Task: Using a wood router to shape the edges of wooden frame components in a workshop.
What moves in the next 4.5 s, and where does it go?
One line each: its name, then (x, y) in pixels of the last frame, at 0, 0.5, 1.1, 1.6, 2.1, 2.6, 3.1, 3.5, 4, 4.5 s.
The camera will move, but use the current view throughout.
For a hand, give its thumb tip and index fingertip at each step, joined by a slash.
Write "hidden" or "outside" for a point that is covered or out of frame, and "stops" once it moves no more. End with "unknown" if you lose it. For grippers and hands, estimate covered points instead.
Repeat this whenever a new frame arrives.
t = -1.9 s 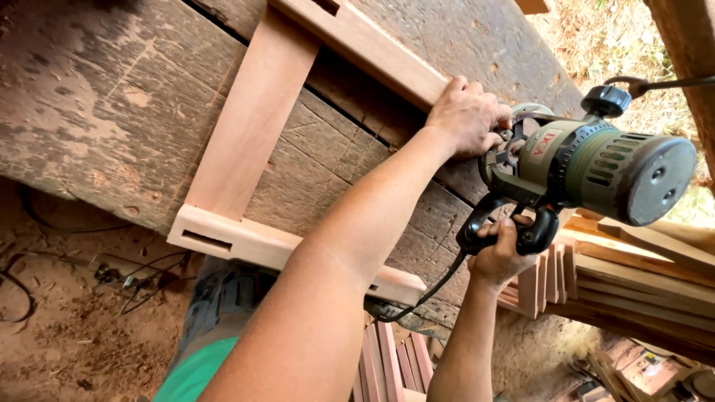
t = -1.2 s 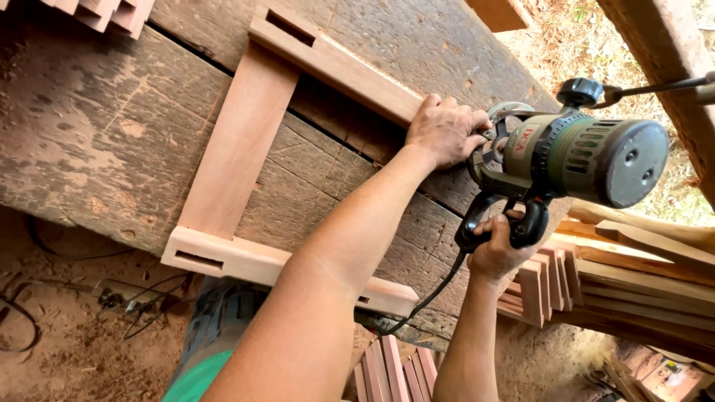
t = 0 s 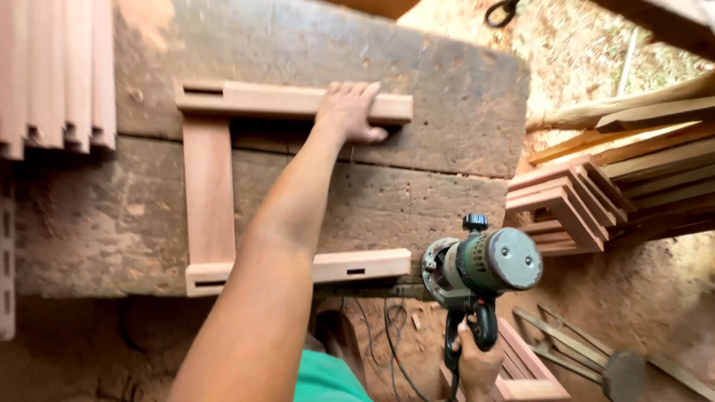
green electric wood router: (478, 268) (479, 267) (467, 277) (438, 276) (422, 261) (413, 262) (410, 257) (407, 254) (406, 245) (414, 247)
U-shaped wooden frame with mortise slots: (209, 190) (159, 232) (128, 368) (110, 347) (119, 308) (135, 283) (135, 282) (141, 277) (140, 278) (134, 289)
left hand: (379, 132)/(370, 82) (328, 126)/(311, 116) (335, 243)/(308, 268) (306, 230)/(304, 260) (312, 205)/(310, 234) (318, 186)/(318, 213) (329, 186)/(314, 213) (331, 188)/(316, 216) (329, 188)/(319, 220) (321, 191)/(316, 225)
right hand: (465, 328)/(468, 321) (463, 327)/(467, 317) (452, 328)/(456, 321) (427, 340)/(434, 328) (428, 318)/(432, 314) (422, 317)/(425, 312) (417, 311)/(423, 304) (415, 308)/(419, 303) (414, 296)/(417, 293) (416, 301)/(419, 296)

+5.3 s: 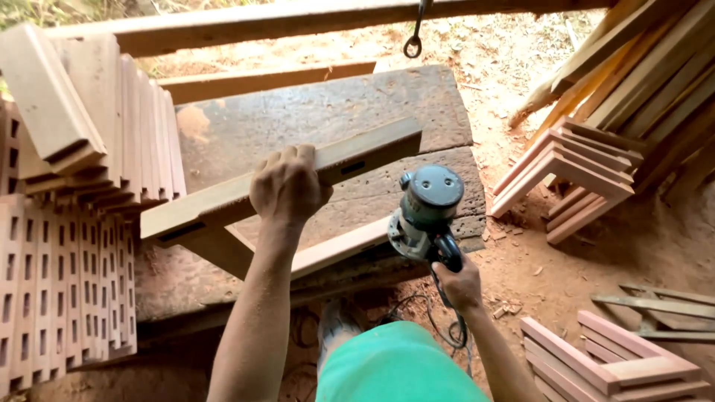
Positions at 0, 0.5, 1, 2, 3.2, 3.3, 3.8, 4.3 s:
green electric wood router: (425, 214) (455, 229) (465, 240) (453, 237) (443, 234) (445, 228) (413, 214) (407, 211)
U-shaped wooden frame with mortise slots: (223, 250) (211, 218) (264, 275) (235, 250) (203, 227) (202, 228) (209, 236) (214, 237)
left hand: (321, 174)/(308, 161) (321, 139)/(299, 144) (300, 171)/(290, 163) (319, 270)/(315, 256) (292, 133)/(293, 153) (288, 135)/(292, 152) (293, 140)/(296, 156) (300, 140)/(295, 150)
right hand: (433, 266)/(439, 260) (456, 276)/(459, 267) (471, 285)/(472, 279) (454, 280)/(453, 277) (455, 283)/(458, 271) (455, 281)/(459, 268) (437, 260)/(438, 251) (430, 256)/(431, 251)

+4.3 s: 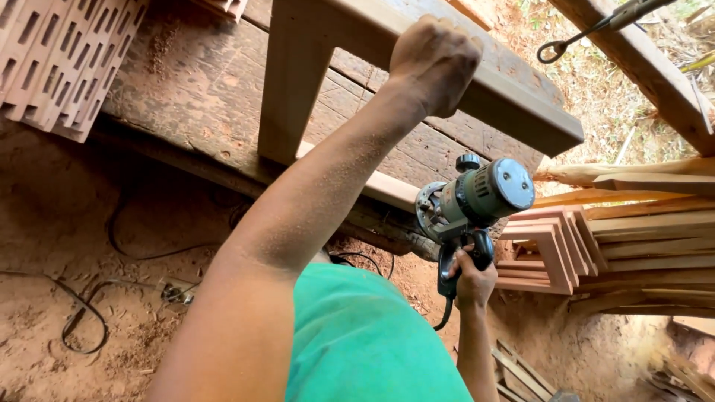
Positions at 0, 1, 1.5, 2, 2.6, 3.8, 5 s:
green electric wood router: (473, 201) (474, 192) (473, 189) (473, 196) (472, 203) (443, 196) (498, 246)
right hand: (462, 254)/(466, 250) (461, 242)/(465, 238) (462, 240)/(465, 235) (454, 248)/(459, 244) (449, 252)/(456, 247) (421, 255)/(429, 248) (477, 290)/(484, 284)

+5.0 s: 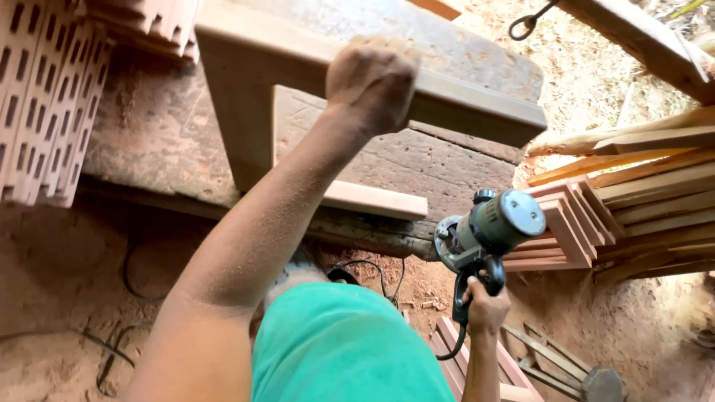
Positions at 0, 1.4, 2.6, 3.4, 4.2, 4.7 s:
green electric wood router: (486, 232) (490, 239) (489, 239) (484, 236) (500, 241) (514, 282)
U-shaped wooden frame with mortise slots: (242, 128) (291, 108) (206, 141) (267, 237) (269, 212) (261, 219)
left hand: (393, 58)/(390, 85) (348, 207)/(361, 182) (355, 186)/(387, 152) (361, 238)/(375, 224) (386, 246)/(380, 217) (433, 239)/(399, 226)
right hand: (472, 280)/(479, 272) (470, 286)/(471, 283) (462, 286)/(469, 281) (462, 281)/(466, 274) (472, 283)/(480, 282) (487, 337)/(495, 328)

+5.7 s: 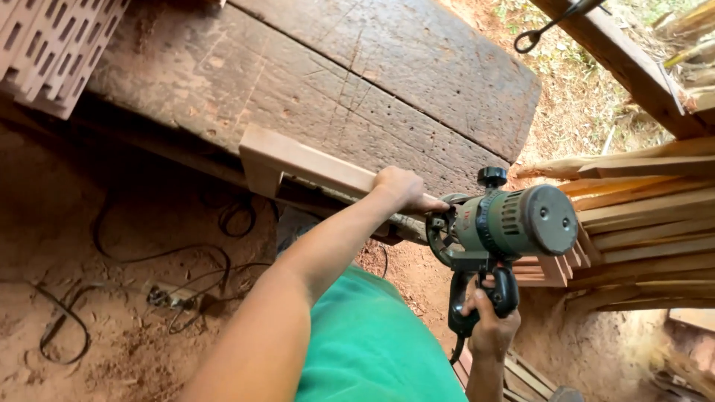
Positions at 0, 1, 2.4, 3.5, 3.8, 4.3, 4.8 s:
green electric wood router: (497, 227) (492, 216) (498, 213) (505, 244) (507, 263) (491, 246) (488, 242)
left hand: (449, 210)/(407, 201) (443, 194)/(404, 200) (442, 191)/(410, 195) (446, 189)/(413, 196) (376, 204)/(365, 167) (336, 198)/(350, 180) (341, 170)/(356, 159)
right hand: (478, 294)/(487, 281) (474, 275)/(479, 269) (473, 274)/(480, 266) (474, 310)/(488, 295) (479, 325)/(489, 316) (469, 292)/(474, 288) (469, 286)/(471, 285)

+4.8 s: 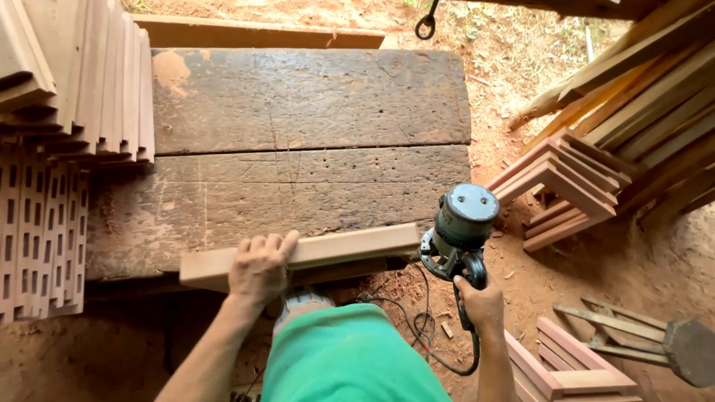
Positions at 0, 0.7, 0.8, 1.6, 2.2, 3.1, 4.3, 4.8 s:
green electric wood router: (458, 232) (463, 236) (464, 236) (466, 226) (461, 222) (461, 224) (476, 257) (453, 236)
U-shaped wooden frame with mortise slots: (207, 274) (225, 252) (205, 189) (217, 221) (243, 307) (238, 284) stops
left hand: (283, 246)/(291, 230) (251, 158)/(261, 145) (260, 156)/(263, 148) (300, 292)/(298, 265) (252, 347)/(279, 291) (331, 283)/(333, 255) (384, 231)/(366, 248) (395, 244)/(370, 238)
right hand: (460, 282)/(463, 279) (464, 281)/(466, 278) (465, 280)/(465, 278) (472, 271)/(471, 269) (461, 270)/(463, 266) (462, 274)/(466, 269) (469, 338)/(477, 319) (459, 308)/(463, 295)

